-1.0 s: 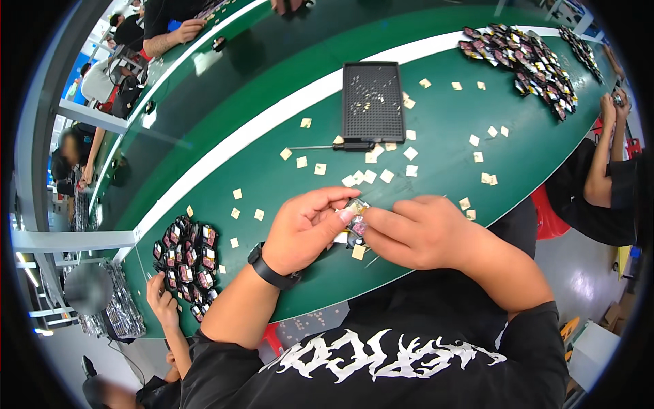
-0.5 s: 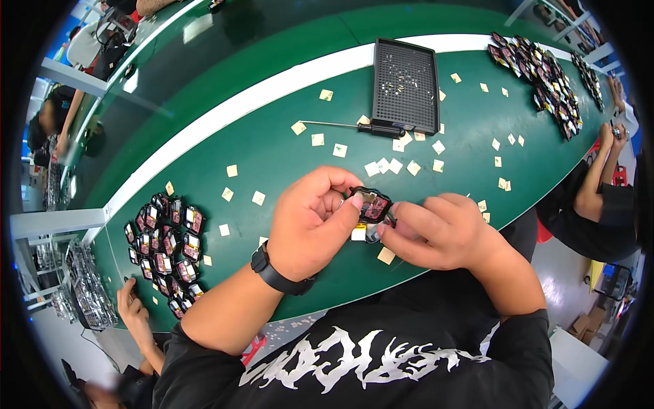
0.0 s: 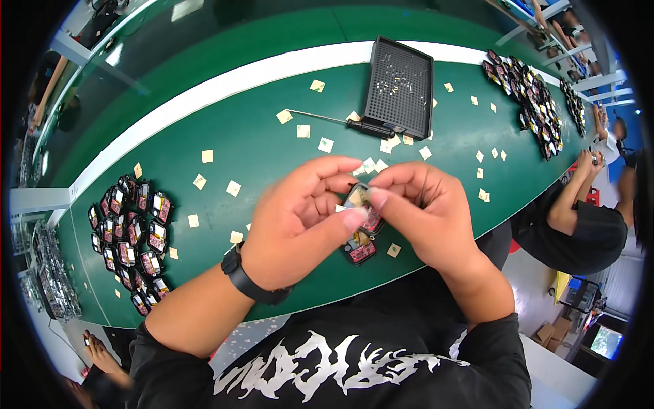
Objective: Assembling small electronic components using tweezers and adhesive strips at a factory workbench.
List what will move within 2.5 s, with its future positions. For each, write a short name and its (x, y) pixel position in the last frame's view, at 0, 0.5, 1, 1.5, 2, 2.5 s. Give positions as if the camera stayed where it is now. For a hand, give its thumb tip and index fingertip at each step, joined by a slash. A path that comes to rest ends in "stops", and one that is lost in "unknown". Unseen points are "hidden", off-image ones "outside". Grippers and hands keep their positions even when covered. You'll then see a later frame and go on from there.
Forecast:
black watch case with circuit board and battery: (362, 208) (339, 197) (335, 198) (343, 201) (348, 202) (353, 214)
pale yellow adhesive backing square: (359, 197) (404, 173) (400, 173) hidden hidden hidden
left hand: (353, 210)/(351, 160) (347, 209)/(350, 165) (341, 208)/(345, 161) (342, 214)/(350, 178) (344, 215)/(356, 185) (344, 221)/(358, 180)
right hand: (374, 200)/(372, 191) (398, 192)/(392, 201) (378, 220)/(381, 213) (365, 224)/(379, 219) (383, 208)/(389, 182) (371, 223)/(371, 205)

